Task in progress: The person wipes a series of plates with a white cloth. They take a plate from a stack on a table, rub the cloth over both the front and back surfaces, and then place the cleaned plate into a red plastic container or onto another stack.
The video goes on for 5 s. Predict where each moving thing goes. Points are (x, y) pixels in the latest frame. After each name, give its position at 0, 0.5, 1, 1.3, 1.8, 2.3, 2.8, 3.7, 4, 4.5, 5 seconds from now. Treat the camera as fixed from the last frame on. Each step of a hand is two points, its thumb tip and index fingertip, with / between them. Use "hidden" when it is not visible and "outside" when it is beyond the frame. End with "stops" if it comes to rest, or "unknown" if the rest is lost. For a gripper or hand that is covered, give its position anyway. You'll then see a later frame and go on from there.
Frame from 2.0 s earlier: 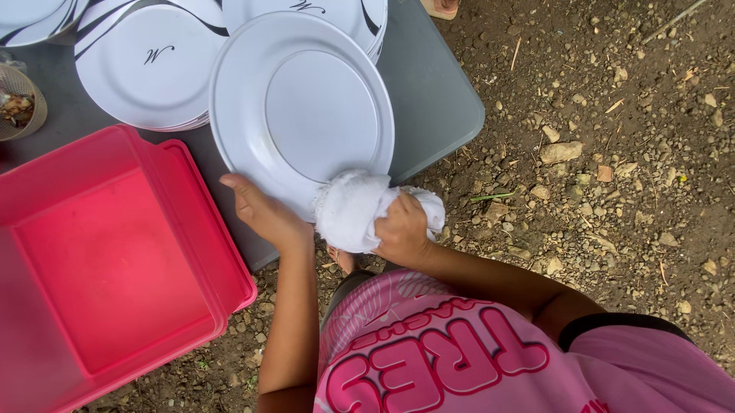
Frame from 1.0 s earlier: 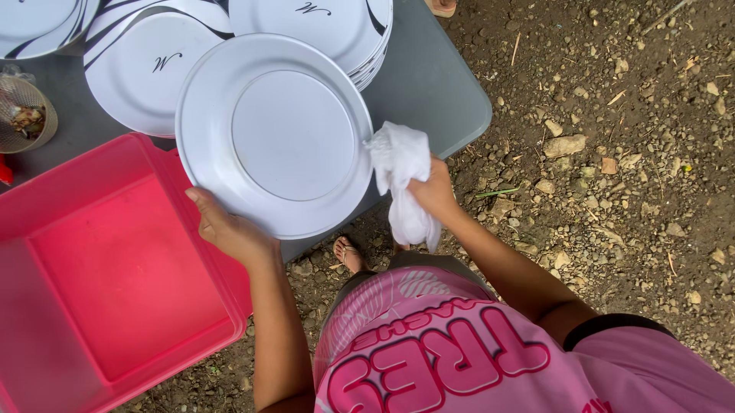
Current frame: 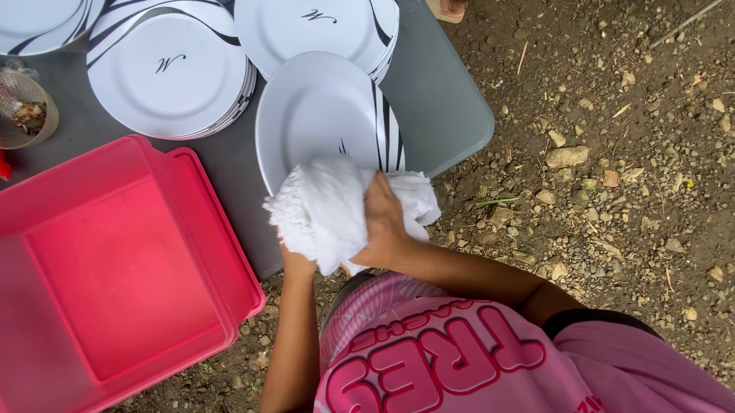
white cloth: (335, 210) (439, 81) (502, 125) (519, 130) (513, 143) (489, 145) (447, 145) (318, 109) (338, 69) (363, 58) (332, 153)
white plate with black swirls and monogram: (331, 140) (346, 170) (129, 52) (118, 60) (156, 73) (158, 66) stops
white plate with black swirls and monogram: (316, 17) (316, 17) (316, 17) (316, 17) (316, 17) (316, 17) (291, 39) (250, 187) (268, 170) (289, 176) (322, 163)
left hand: (278, 203)/(299, 190) (267, 216)/(289, 213) (87, 106)/(99, 87) (106, 109)/(108, 110) (202, 130)/(179, 137) (292, 59)/(223, 63) (277, 65)/(242, 61) (275, 175)/(295, 184) (279, 172)/(310, 190) (299, 169)/(319, 172) (346, 177)/(337, 147)
right hand: (347, 196)/(372, 159) (412, 90)/(441, 72) (504, 109)/(511, 103) (527, 117)/(536, 110) (524, 124)/(536, 116) (500, 128)/(511, 114) (464, 125)/(468, 105) (284, 133)/(305, 85) (302, 93)/(332, 47) (316, 95)/(350, 49) (326, 138)/(350, 86)

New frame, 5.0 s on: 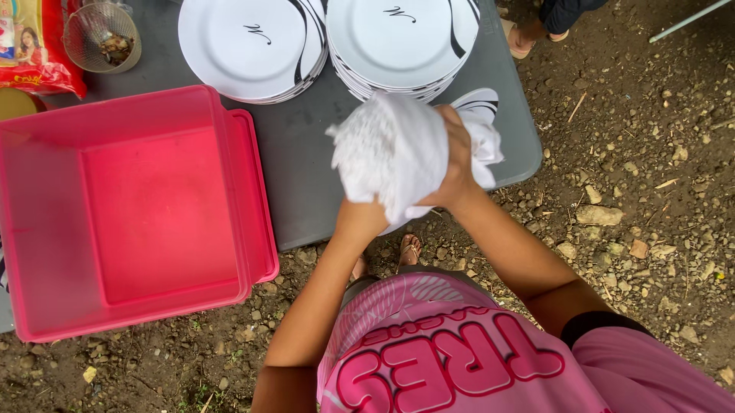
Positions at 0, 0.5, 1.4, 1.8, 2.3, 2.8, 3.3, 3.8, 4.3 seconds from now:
white cloth: (399, 153) (483, 72) (428, 111) (433, 100) (448, 108) (480, 118) (574, 122) (544, 105) (400, 171)
white plate with black swirls and monogram: (427, 155) (437, 173) (447, 149) (435, 142) (411, 122) (390, 105) (440, 130) (438, 191) (426, 140)
left hand: (407, 178)/(406, 148) (408, 188)/(410, 154) (395, 176)/(392, 166) (355, 162)/(364, 182) (311, 162)/(325, 194) (276, 160)/(299, 187) (314, 165)/(330, 143) (319, 166)/(337, 171) (320, 155)/(345, 181)
right hand: (398, 138)/(434, 94) (453, 84)/(485, 52) (400, 129)/(442, 96) (401, 134)/(444, 103) (416, 128)/(453, 105) (437, 147)/(467, 120) (539, 105)/(564, 88) (516, 123)/(525, 94) (396, 183)/(413, 169)

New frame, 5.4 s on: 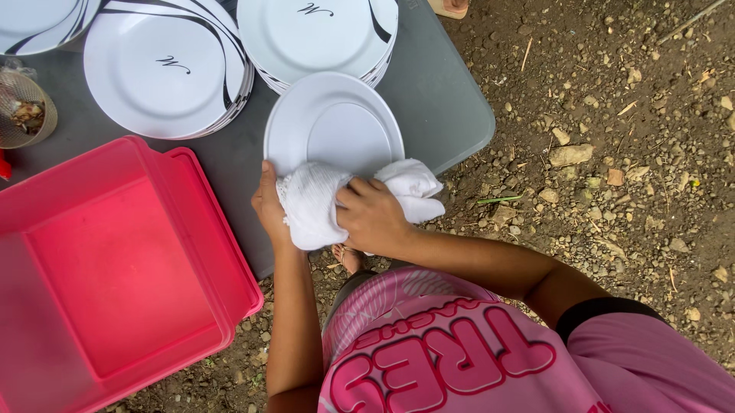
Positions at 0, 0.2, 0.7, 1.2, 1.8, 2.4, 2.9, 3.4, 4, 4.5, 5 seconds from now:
white cloth: (339, 201) (370, 225) (397, 115) (381, 113) (352, 202) (363, 120) (371, 108) (370, 105) (416, 165) (476, 175) (496, 165)
white plate with black swirls and monogram: (334, 151) (315, 148) (347, 182) (326, 177) (304, 126) (351, 172) (355, 176) (355, 179) (189, 67) (186, 32) (186, 54)
left hand: (251, 167)/(289, 168) (231, 177)/(255, 162) (265, 168)/(284, 195) (235, 177)/(258, 206) (226, 172)/(254, 160) (272, 179)/(292, 213) (275, 178)/(289, 217) (275, 174)/(286, 212) (195, 113)/(202, 111) (251, 82)/(251, 48) (267, 84)/(231, 81)
right hand: (348, 232)/(347, 217) (382, 250)/(381, 235) (386, 135)/(394, 120) (372, 137)/(377, 116) (355, 220)/(355, 202) (348, 147)/(361, 122) (347, 134)/(361, 110) (345, 133)/(367, 113) (405, 183)/(415, 163) (463, 185)/(474, 169) (481, 171)/(493, 157)

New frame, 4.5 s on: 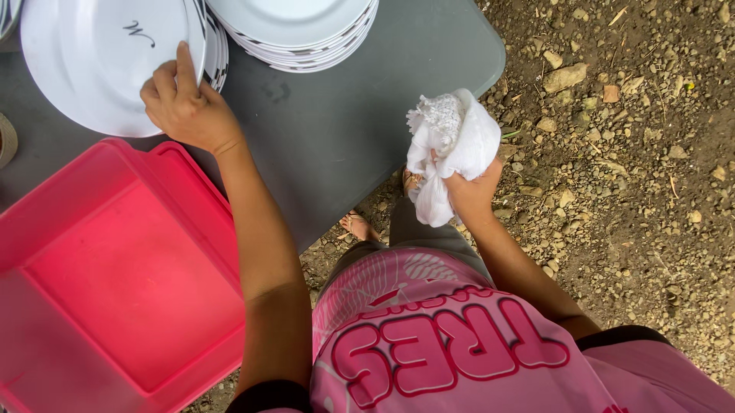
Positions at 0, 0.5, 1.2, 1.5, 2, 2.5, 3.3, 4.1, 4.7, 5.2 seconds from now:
white cloth: (450, 147) (469, 133) (501, 104) (534, 75) (382, 113) (345, 187) (310, 173) (350, 130) (329, 138) (344, 143)
white plate with black swirls and monogram: (115, 40) (127, 62) (100, 109) stops
white plate with black swirls and monogram: (289, 5) (289, 5) (247, 14) (254, 135) (310, 180) (305, 184) (315, 180) (298, 188) (320, 180) (318, 178)
left hand: (194, 84)/(183, 47) (216, 82)/(177, 86) (208, 62)/(169, 59) (194, 179)/(184, 166) (256, 191)/(260, 192) (244, 189)/(243, 185) (277, 194)/(259, 189) (264, 197)/(246, 190) (282, 192)/(265, 195) (281, 191)/(265, 196)
right hand: (437, 159)/(448, 141) (454, 142)/(465, 124) (494, 101)/(516, 84) (535, 68)/(560, 45) (363, 120)/(370, 102) (319, 219)/(311, 212) (288, 191)/(281, 181) (334, 146)/(337, 134) (302, 163)/(297, 155) (310, 170)/(307, 163)

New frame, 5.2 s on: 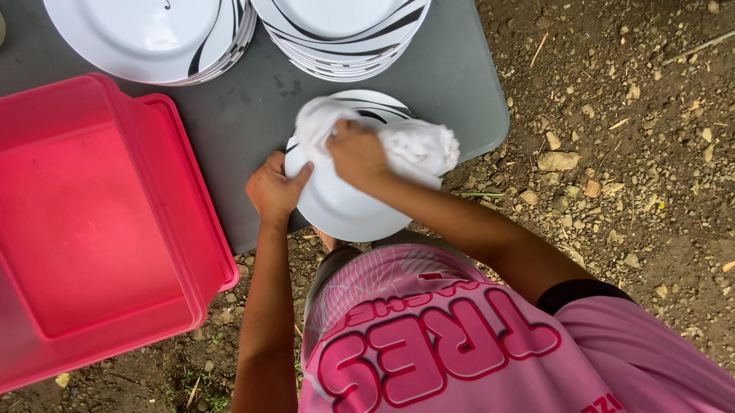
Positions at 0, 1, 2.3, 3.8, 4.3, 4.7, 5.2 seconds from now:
white cloth: (385, 140) (440, 178) (452, 188) (476, 207) (416, 163) (404, 182) (390, 218)
white plate with black swirls and monogram: (358, 164) (344, 158) (353, 154) (318, 149) (314, 152) (328, 149) (337, 149)
left hand: (311, 166)/(292, 165) (300, 154)/(279, 168) (312, 144)/(285, 156) (422, 167)/(423, 181) (274, 146)/(230, 135) (286, 131)/(260, 135) (294, 135)/(263, 124)
right hand: (344, 155)/(342, 147) (421, 187)/(420, 176) (432, 198)/(440, 181) (566, 238)/(558, 224) (415, 138)/(413, 134) (398, 180)/(399, 169) (414, 218)/(410, 209)

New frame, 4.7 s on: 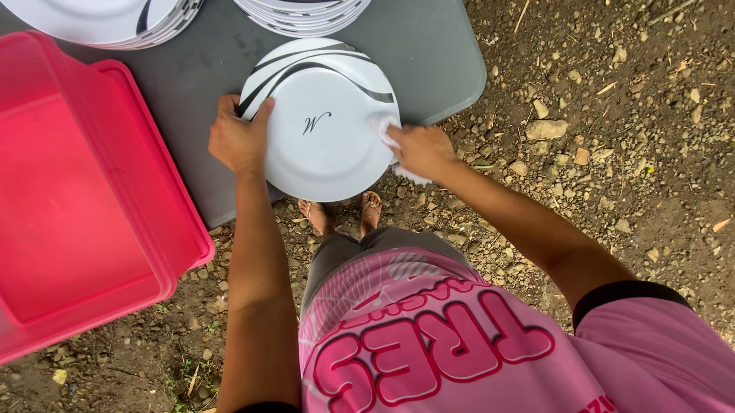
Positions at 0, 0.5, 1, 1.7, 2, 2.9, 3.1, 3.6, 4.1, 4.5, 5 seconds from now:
white cloth: (399, 151) (386, 190) (401, 194) (403, 186) (390, 208) (336, 175) (325, 172) (389, 173) (370, 166) (394, 200) (335, 182)
white plate with black swirls and monogram: (318, 119) (328, 120) (329, 121) (328, 121) (329, 122) (331, 122) (331, 121) (329, 122) (333, 122) stops
left hand: (273, 101)/(246, 106) (282, 105)/(248, 94) (281, 102)/(247, 91) (281, 104)/(247, 93) (282, 105)/(249, 93) (281, 103)/(250, 93) (280, 102)/(250, 94) (278, 101)/(246, 94) (281, 100)/(253, 93) stops
right hand: (393, 149)/(393, 138) (410, 188)/(406, 179) (410, 202)/(405, 190) (418, 199)/(415, 189) (391, 192)/(390, 181) (318, 166)/(311, 159) (314, 143)/(306, 137) (393, 141)/(391, 135) (343, 154)/(338, 146) (383, 183)/(379, 179) (311, 140)/(307, 135)

